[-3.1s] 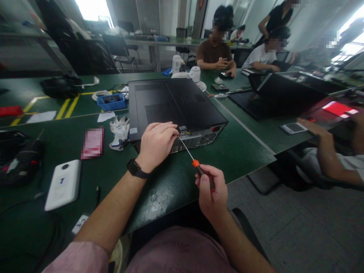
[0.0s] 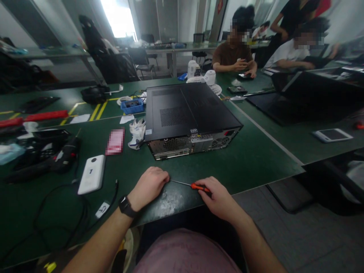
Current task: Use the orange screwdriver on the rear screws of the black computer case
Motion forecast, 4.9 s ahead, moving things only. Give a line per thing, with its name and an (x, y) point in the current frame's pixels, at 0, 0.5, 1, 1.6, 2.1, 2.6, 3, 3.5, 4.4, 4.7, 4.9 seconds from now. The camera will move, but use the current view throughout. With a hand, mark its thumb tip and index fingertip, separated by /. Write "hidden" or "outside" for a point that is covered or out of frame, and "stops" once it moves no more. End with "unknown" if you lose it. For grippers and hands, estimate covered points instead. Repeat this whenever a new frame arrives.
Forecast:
black computer case: (188, 117) (188, 117) (188, 117) (188, 120) (193, 120) (223, 121) (248, 114) (253, 108) stops
left hand: (163, 178)/(166, 184) (162, 182)/(163, 180) (148, 146)/(142, 136) (152, 134)/(151, 129) (157, 141)/(155, 137) (189, 135)/(187, 131) (217, 122)/(213, 124) (225, 112)/(219, 105) (235, 122)/(228, 114) (234, 122)/(228, 115) (238, 124)/(230, 112)
right hand: (201, 190)/(194, 186) (197, 189)/(191, 183) (234, 137)/(249, 129) (232, 121)/(232, 123) (240, 128)/(239, 129) (274, 131)/(270, 132) (297, 124)/(294, 126) (297, 116)/(304, 116) (270, 128)/(285, 115) stops

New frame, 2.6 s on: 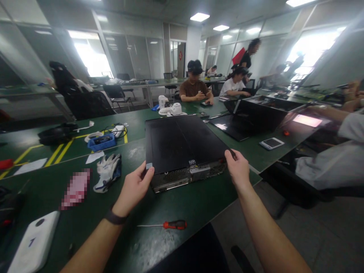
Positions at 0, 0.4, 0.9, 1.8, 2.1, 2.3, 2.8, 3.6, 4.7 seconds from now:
black computer case: (183, 149) (204, 139) (210, 133) (210, 132) (210, 133) (210, 133) (211, 133) (190, 143) (138, 155)
left hand: (154, 167)/(155, 161) (181, 149)/(180, 150) (188, 138)/(183, 132) (198, 145)/(191, 139) (197, 146)/(192, 140) (200, 147)/(193, 138) (187, 141)/(183, 136) (158, 152)/(154, 145) (112, 180)/(107, 171)
right hand: (226, 150)/(227, 150) (242, 141)/(242, 142) (242, 134)/(246, 133) (226, 146)/(233, 134) (227, 146)/(235, 135) (227, 146)/(235, 135) (239, 139)/(242, 139) (227, 154)/(227, 154) (188, 151)/(193, 151)

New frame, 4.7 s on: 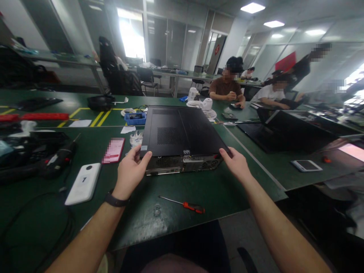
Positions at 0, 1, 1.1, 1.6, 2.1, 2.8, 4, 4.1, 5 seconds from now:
left hand: (149, 153)/(144, 145) (150, 149)/(148, 144) (150, 150)/(148, 144) (151, 152)/(148, 145) (148, 162)/(138, 150) (157, 196)/(158, 196) (160, 190)/(159, 189) (161, 190)/(159, 188) (168, 181)/(166, 179)
right hand: (220, 148)/(221, 150) (219, 143)/(216, 146) (219, 143)/(216, 146) (221, 167)/(221, 164) (189, 210)/(188, 200) (188, 209)/(186, 205) (187, 206)/(186, 203) (187, 206)/(186, 203) (194, 206)/(191, 203)

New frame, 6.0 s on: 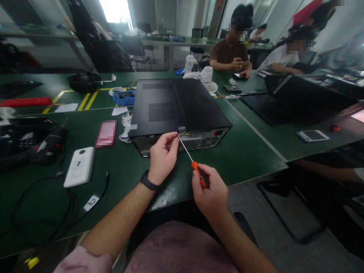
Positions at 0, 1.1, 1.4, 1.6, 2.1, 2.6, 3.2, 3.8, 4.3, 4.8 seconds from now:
orange and black screwdriver: (195, 165) (193, 163) (194, 163) (194, 164) (195, 163) (203, 157) stops
black computer case: (177, 112) (177, 112) (177, 112) (175, 112) (175, 112) (184, 110) stops
left hand: (178, 139)/(177, 134) (158, 127)/(154, 119) (141, 113)/(136, 106) (144, 114)/(142, 106) (145, 115)/(143, 106) (155, 112)/(153, 104) (167, 115)/(164, 103) (183, 132)/(184, 122) (185, 129)/(184, 122) (185, 129)/(185, 122)
right hand: (196, 172)/(196, 167) (196, 168)/(194, 164) (196, 168)/(195, 163) (196, 168)/(195, 163) (198, 166)/(197, 162) (205, 162)/(205, 158) (204, 163)/(205, 158) (207, 164)/(209, 159) (210, 167)/(211, 160) (211, 166)/(212, 160)

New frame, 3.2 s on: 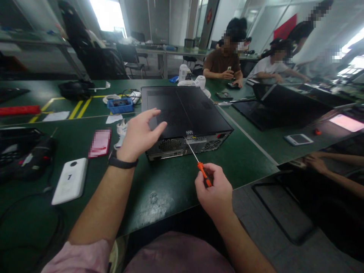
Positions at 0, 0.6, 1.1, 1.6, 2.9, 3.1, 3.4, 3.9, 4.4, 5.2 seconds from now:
left hand: (163, 124)/(160, 112) (180, 140)/(180, 130) stops
right hand: (202, 172)/(202, 167) (204, 173)/(206, 168) (208, 175)/(208, 168) (208, 174)/(209, 168) (205, 176)/(209, 171) (208, 174)/(209, 168) (205, 176)/(210, 169) (204, 177)/(208, 170) (204, 176)/(209, 170) (207, 175)/(211, 169)

